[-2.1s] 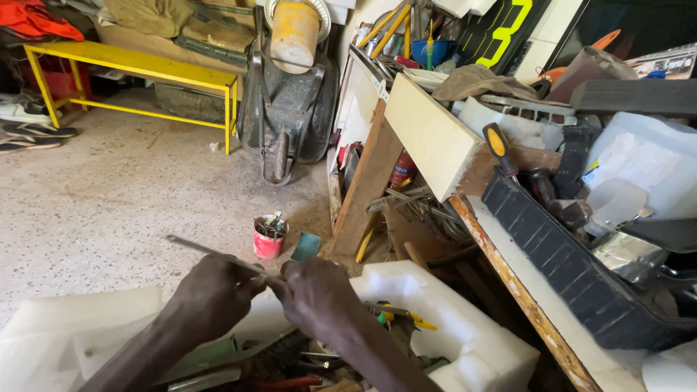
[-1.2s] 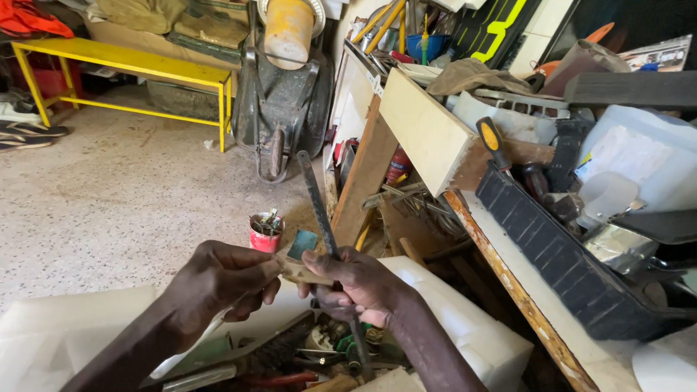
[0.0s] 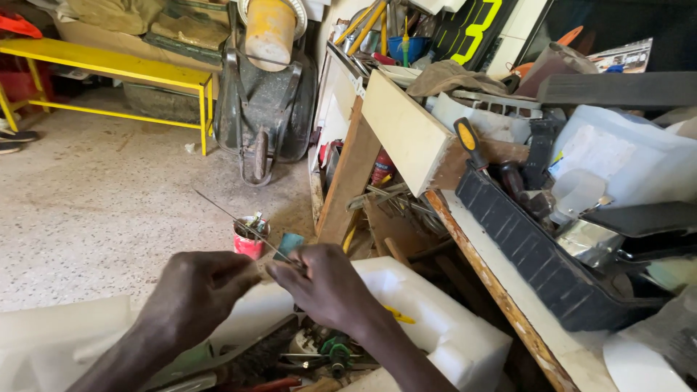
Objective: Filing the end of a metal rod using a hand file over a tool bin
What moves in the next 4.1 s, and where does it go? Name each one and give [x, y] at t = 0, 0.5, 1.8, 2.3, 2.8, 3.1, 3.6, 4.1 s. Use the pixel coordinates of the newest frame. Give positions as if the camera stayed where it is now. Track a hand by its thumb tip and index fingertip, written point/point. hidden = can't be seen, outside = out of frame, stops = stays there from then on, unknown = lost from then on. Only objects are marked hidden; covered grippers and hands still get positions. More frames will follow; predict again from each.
thin flat metal file blade: [265, 241] [251, 210] [282, 293] [249, 222] [232, 216] [244, 238] [222, 267] [218, 280]
short pale rod: [259, 273] [202, 222] [204, 292] [199, 293] [204, 262] [215, 284] [219, 290] [208, 292]
left hand: [260, 273]/[236, 296] [183, 214]/[185, 218] [175, 228]/[181, 236] [230, 264]/[231, 269] [194, 269]/[200, 274] [206, 296]/[207, 289] [208, 298]/[191, 315] [212, 294]/[200, 309]
right hand: [269, 266]/[304, 287] [222, 215]/[221, 257] [285, 308]/[304, 313] [233, 238]/[245, 263] [216, 228]/[222, 240] [255, 256]/[244, 254] [246, 282]/[233, 285] [246, 296]/[223, 289]

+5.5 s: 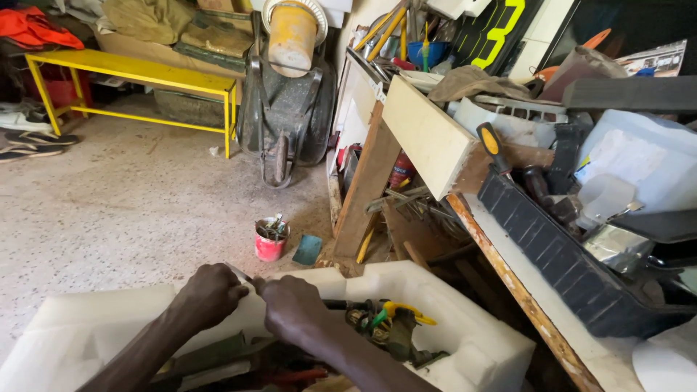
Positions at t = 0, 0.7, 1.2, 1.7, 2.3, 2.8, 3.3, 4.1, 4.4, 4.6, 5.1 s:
thin flat metal file blade: [249, 281] [252, 285] [254, 286] [254, 286] [258, 286] [261, 288] [261, 288] [244, 272] [259, 289] [259, 283] [257, 283]
right hand: [278, 307]/[258, 287] [282, 314]/[264, 299] [287, 311]/[266, 300] [282, 312]/[263, 296] [294, 315]/[267, 295] [292, 310]/[270, 292] [289, 313]/[270, 303] [274, 296]/[250, 283] [294, 319]/[268, 292] [291, 307]/[265, 282] [287, 310]/[268, 299]

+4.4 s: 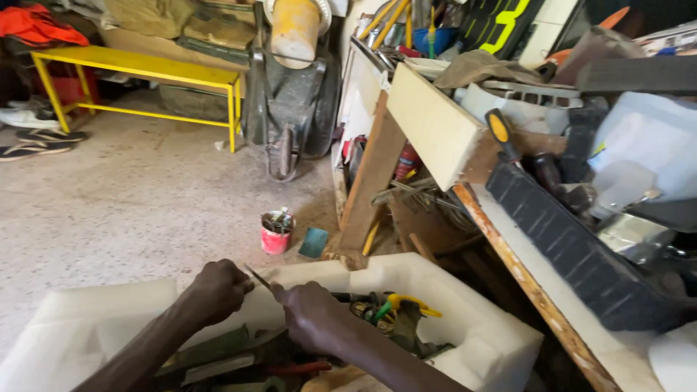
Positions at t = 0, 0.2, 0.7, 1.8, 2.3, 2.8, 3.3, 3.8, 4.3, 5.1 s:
thin flat metal file blade: [264, 282] [263, 276] [261, 276] [255, 279] [251, 268] [254, 271] [246, 262] [250, 268] [252, 269] [266, 286]
left hand: [252, 285]/[239, 305] [249, 285]/[240, 298] [249, 284]/[238, 296] [252, 289]/[240, 293] [235, 295]/[251, 289] [250, 287]/[249, 296] [248, 290]/[254, 293] [247, 287]/[239, 298] [245, 286]/[241, 297] [251, 285]/[247, 297]
right hand: [298, 312]/[273, 285] [295, 300]/[269, 275] [292, 303]/[272, 292] [282, 304]/[258, 272] [285, 306]/[258, 273] [289, 299]/[262, 284] [272, 292]/[255, 273] [281, 293]/[256, 272] [281, 301]/[271, 303] [278, 306]/[262, 283]

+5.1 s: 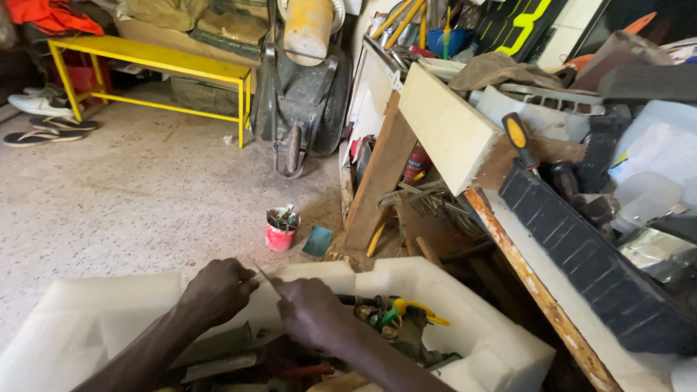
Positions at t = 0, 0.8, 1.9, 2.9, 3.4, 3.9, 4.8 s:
thin flat metal file blade: [271, 283] [273, 277] [272, 275] [268, 266] [264, 255] [267, 263] [281, 277]
short pale rod: [254, 281] [258, 277] stops
right hand: [283, 304]/[267, 280] [315, 308]/[284, 281] [301, 303]/[285, 280] [306, 292]/[278, 267] [282, 281]/[286, 285] [301, 294]/[275, 266] [325, 322]/[293, 284]

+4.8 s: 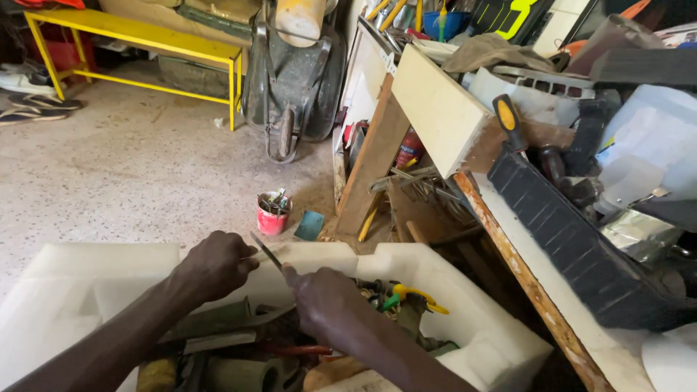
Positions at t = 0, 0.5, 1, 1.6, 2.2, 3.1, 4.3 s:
thin flat metal file blade: [273, 258] [275, 256] [271, 259] [287, 263] [273, 255] [263, 250] [275, 260]
left hand: [254, 263]/[242, 269] [259, 266]/[256, 261] [250, 263]/[249, 260] [258, 266]/[253, 255] [257, 261]/[250, 271] stops
right hand: [316, 302]/[285, 265] [319, 300]/[287, 266] [310, 307]/[282, 266] [318, 293]/[299, 268] [302, 288]/[284, 266] [295, 287]/[272, 257] [318, 301]/[288, 269]

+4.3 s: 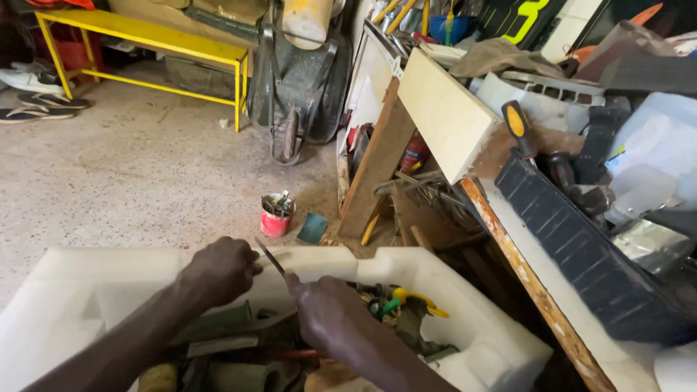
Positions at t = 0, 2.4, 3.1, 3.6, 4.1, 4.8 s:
thin flat metal file blade: [276, 264] [243, 238] [246, 242] [243, 238] [243, 235] [251, 220]
short pale rod: [259, 262] [226, 276] [229, 280] [227, 276] [228, 275] [258, 265]
left hand: [260, 267]/[251, 275] outside [105, 53]/outside [38, 204]/outside unknown
right hand: [319, 305]/[289, 272] [265, 259]/[262, 258] [266, 256]/[265, 262] [266, 259]/[264, 260] [265, 255]/[266, 262] [266, 240]/[276, 255]

